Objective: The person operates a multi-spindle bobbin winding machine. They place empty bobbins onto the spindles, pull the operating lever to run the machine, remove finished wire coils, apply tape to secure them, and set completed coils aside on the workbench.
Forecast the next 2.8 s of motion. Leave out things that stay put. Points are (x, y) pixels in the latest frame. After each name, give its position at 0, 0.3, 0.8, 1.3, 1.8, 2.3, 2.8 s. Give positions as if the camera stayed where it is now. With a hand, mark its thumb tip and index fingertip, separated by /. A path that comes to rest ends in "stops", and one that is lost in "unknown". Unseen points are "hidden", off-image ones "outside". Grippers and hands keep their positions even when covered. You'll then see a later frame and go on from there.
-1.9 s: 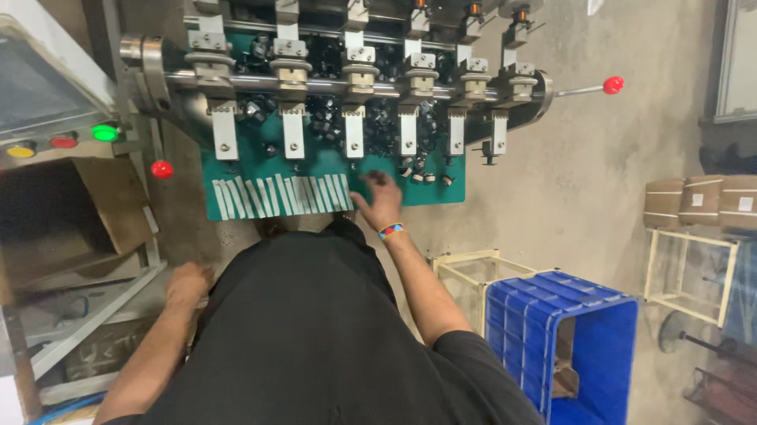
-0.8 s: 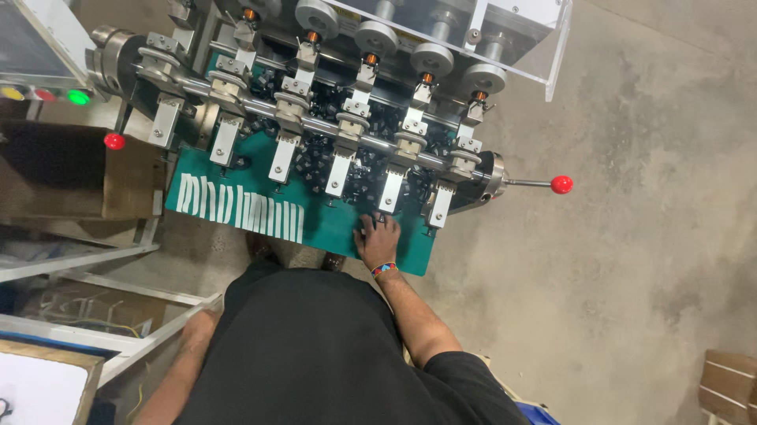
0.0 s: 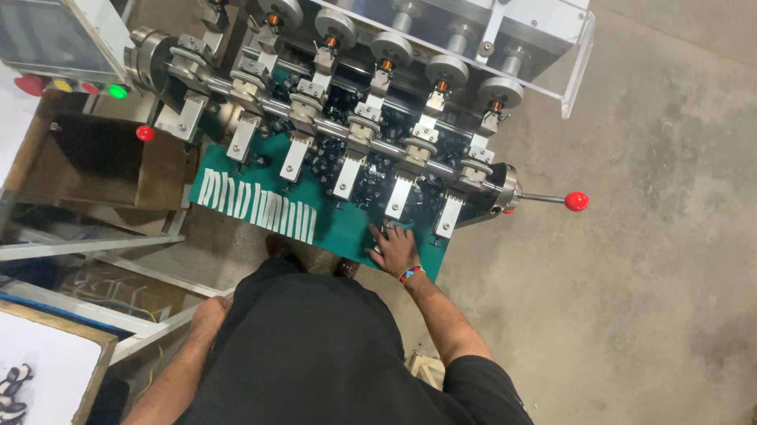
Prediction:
bunch of taped black coils: (388, 235) (385, 238) (379, 233) (340, 224) (100, 300) outside outside
left hand: (238, 300)/(232, 300) (238, 301)/(231, 303) (223, 319)/(223, 318) (200, 336)/(200, 339) (156, 376)/(160, 373) (155, 407)/(165, 411) (172, 353)/(179, 356)
right hand: (369, 251)/(373, 224) (372, 255)/(375, 226) (368, 246)/(372, 224) (330, 228)/(339, 212) (108, 312)/(100, 291) (10, 372)/outside (312, 290)/(329, 278)

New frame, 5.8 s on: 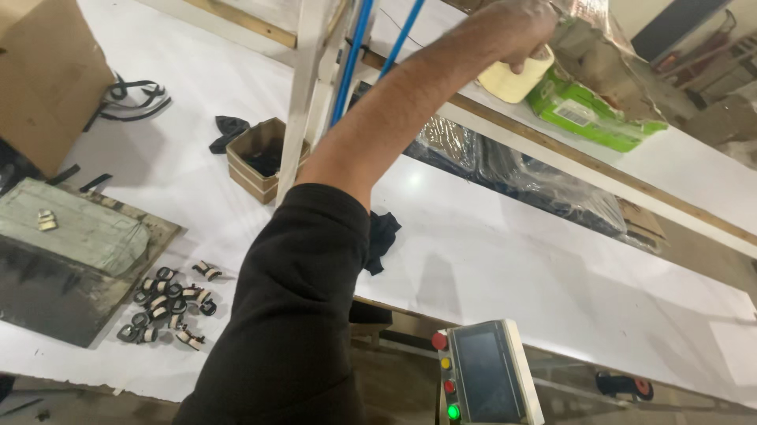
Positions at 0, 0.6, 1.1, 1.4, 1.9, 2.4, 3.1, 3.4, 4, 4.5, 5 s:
roll of masking tape: (524, 57) (534, 52) (561, 59) (525, 173) (464, 369) outside outside outside (460, 414) stops
left hand: (529, 75)/(538, 58) (542, 69)/(545, 51) (568, 51)/(562, 51) unknown

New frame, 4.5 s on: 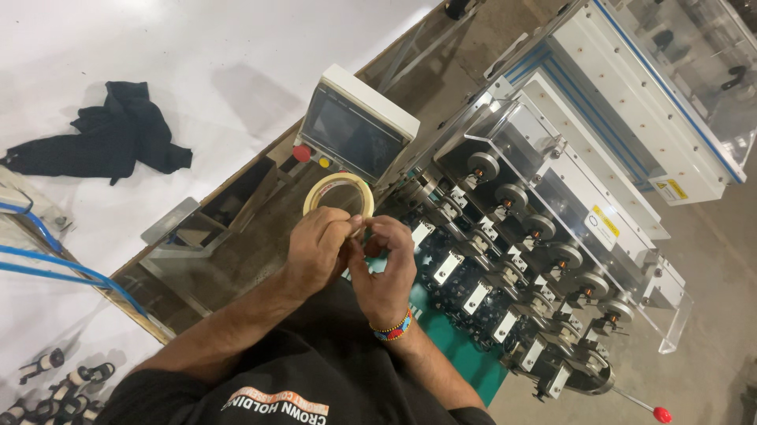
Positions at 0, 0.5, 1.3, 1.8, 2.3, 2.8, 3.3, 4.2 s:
roll of masking tape: (338, 204) (340, 208) (340, 218) (352, 241) (371, 304) (443, 380) outside (477, 412)
left hand: (359, 232)/(356, 224) (357, 239)/(357, 225) (360, 236)/(359, 231) (359, 260)/(365, 251) (375, 312)/(377, 302) (442, 387)/(448, 377) outside (478, 419)/(475, 396)
right hand: (354, 244)/(376, 229) (352, 246)/(368, 249) (367, 238)/(375, 227) (372, 262)/(383, 254) (502, 349)/(524, 342) outside outside outside/(470, 418)

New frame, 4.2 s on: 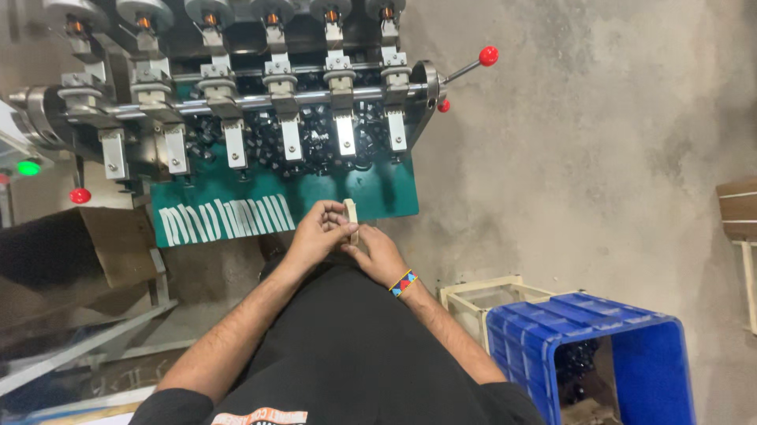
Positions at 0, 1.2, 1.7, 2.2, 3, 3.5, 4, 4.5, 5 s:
roll of masking tape: (350, 221) (354, 266) (356, 263) (352, 244) (338, 254) (346, 244) (328, 253) (334, 251) (338, 247)
masking tape strip: hidden hidden (347, 233) (345, 213) stops
left hand: (352, 225)/(344, 209) (339, 263)/(336, 253) (346, 219)/(340, 213) (345, 194)/(346, 183) (338, 254)/(330, 242) (339, 201)/(333, 191) (332, 243)/(324, 236) (338, 251)/(329, 237) (331, 200)/(326, 192)
right hand: (346, 250)/(349, 231) (349, 284)/(351, 279) (349, 242)/(346, 254) (349, 216)/(339, 232) (326, 253)/(332, 244) (338, 215)/(331, 230) (312, 247)/(318, 245) (318, 250)/(327, 238) (333, 221)/(323, 233)

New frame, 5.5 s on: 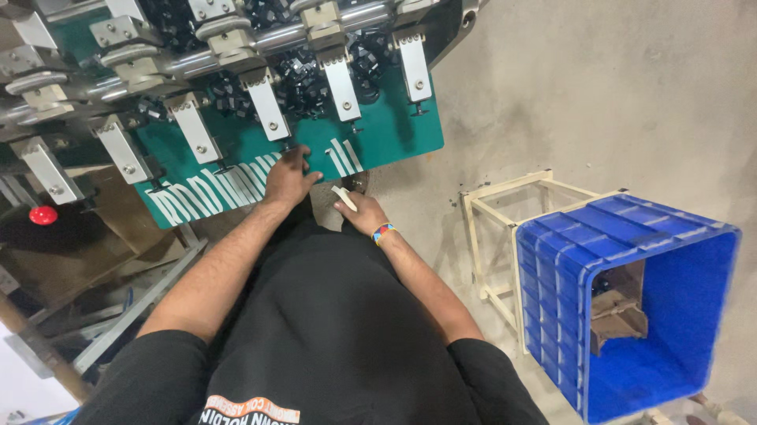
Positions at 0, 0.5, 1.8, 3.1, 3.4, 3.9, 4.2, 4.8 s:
roll of masking tape: (347, 201) (348, 211) (344, 209) (335, 205) (332, 222) (324, 218) (326, 217) (316, 209)
masking tape strip: hidden (333, 177) (327, 163) stops
left hand: (329, 176)/(316, 148) (331, 155)/(322, 148) (321, 156)/(306, 131) (318, 167)/(294, 135) (323, 165)/(287, 125) (326, 205)/(313, 194) (304, 148)/(295, 137) (305, 196)/(292, 176)
right hand: (325, 196)/(334, 192) (338, 184)/(329, 197) (318, 173)/(317, 197) (309, 168)/(310, 192) (307, 182)/(310, 209) (305, 217)/(307, 206) (312, 185)/(303, 197) (299, 213)/(306, 203)

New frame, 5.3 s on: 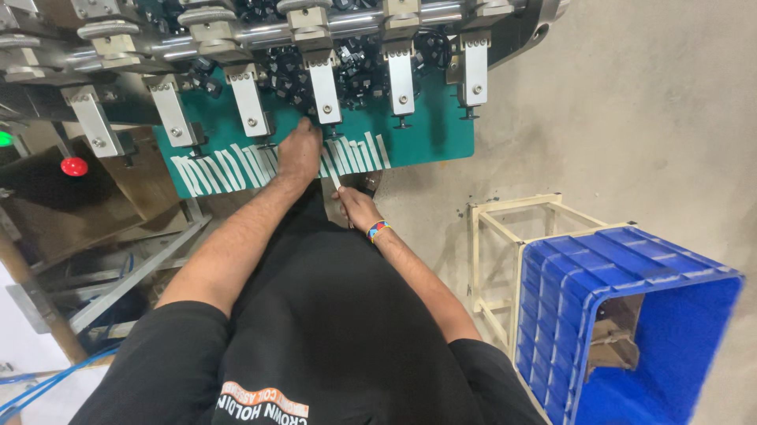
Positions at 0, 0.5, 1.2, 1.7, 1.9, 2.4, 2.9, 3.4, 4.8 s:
roll of masking tape: (344, 207) (349, 200) (407, 170) (395, 174) (383, 179) (240, 118) (237, 89) stops
masking tape strip: (330, 169) (325, 159) (326, 150) stops
small scrap of masking tape: hidden hidden hidden (357, 189) (305, 206) (233, 246) (114, 243) hidden hidden
left hand: (325, 145)/(319, 134) (324, 157)/(315, 134) (382, 210)/(378, 190) (348, 196)/(343, 192) (298, 208)/(294, 203) (231, 247)/(227, 247) (109, 240)/(107, 239) (152, 202)/(152, 203) (77, 155)/(104, 161)
right hand: (335, 179)/(326, 192) (320, 168)/(324, 195) (436, 155)/(417, 163) (400, 163)/(388, 175) (370, 190)/(378, 191) (228, 149)/(220, 132) (242, 151)/(241, 141) (314, 187)/(318, 182) outside/(599, 2)

